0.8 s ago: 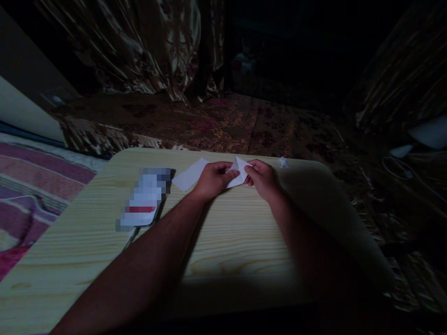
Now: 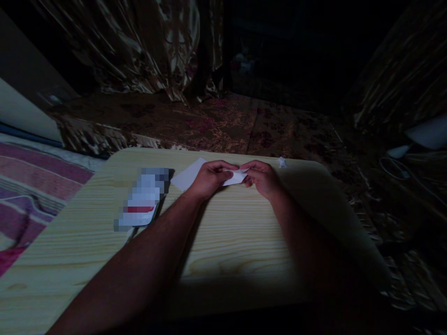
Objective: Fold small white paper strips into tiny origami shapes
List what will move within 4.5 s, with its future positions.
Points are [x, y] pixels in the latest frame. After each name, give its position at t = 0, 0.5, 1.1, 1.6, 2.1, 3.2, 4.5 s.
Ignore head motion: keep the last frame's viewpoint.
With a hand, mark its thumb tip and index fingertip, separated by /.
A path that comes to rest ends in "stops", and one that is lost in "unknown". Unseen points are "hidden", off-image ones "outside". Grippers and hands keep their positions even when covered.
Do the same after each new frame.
left hand: [234, 174]/[236, 169] [237, 174]/[235, 168] [239, 174]/[236, 175] [239, 175]/[237, 178] [240, 178]/[236, 180] [238, 174]/[233, 177] [236, 168]/[234, 172]

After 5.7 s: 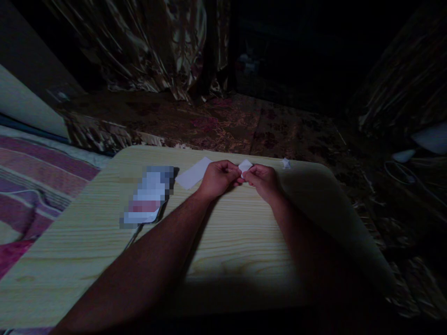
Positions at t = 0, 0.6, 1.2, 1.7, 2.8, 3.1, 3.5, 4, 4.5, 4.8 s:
small folded white origami paper: [244, 167] [244, 167] [244, 167] [244, 168] [243, 169] [241, 171] [240, 172] [239, 178] stops
right hand: [244, 173]/[247, 177] [243, 173]/[246, 177] [245, 172]/[249, 163] [246, 172]/[242, 170] stops

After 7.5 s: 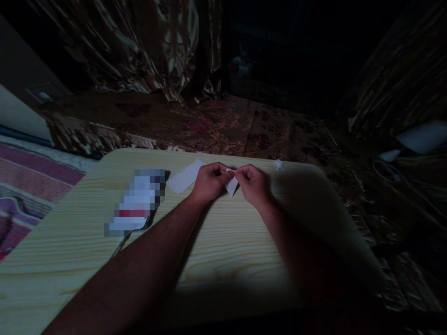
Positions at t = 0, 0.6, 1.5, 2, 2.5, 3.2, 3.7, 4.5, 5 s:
small folded white origami paper: [232, 182] [231, 184] [232, 183] [233, 183] [232, 182] [231, 185] [232, 185] [228, 169] [230, 170]
left hand: [235, 173]/[232, 175] [233, 173]/[231, 174] [234, 174]/[229, 177] [236, 175]/[229, 181] [234, 176]/[229, 178] [231, 175]/[229, 175] [230, 171]/[229, 176] [225, 168]/[221, 164] [227, 172]/[224, 163]
right hand: [237, 172]/[237, 174] [236, 172]/[236, 175] [238, 172]/[237, 175] [239, 172]/[238, 174] [238, 173]/[238, 175] [236, 174]/[236, 176] [237, 175]/[237, 176] [233, 178]/[239, 164] [238, 170]/[241, 167]

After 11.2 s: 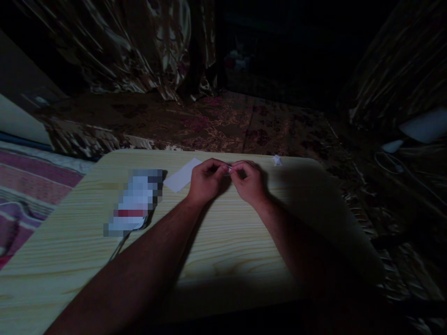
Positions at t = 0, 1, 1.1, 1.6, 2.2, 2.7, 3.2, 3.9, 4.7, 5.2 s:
left hand: [228, 168]/[227, 168] [227, 167]/[224, 162] [226, 167]/[224, 162] [228, 169]/[225, 164] [231, 170]/[227, 166] [228, 168]/[226, 170] [229, 169]/[226, 170] [227, 168]/[225, 170] [234, 176]/[230, 173] [231, 173]/[227, 166]

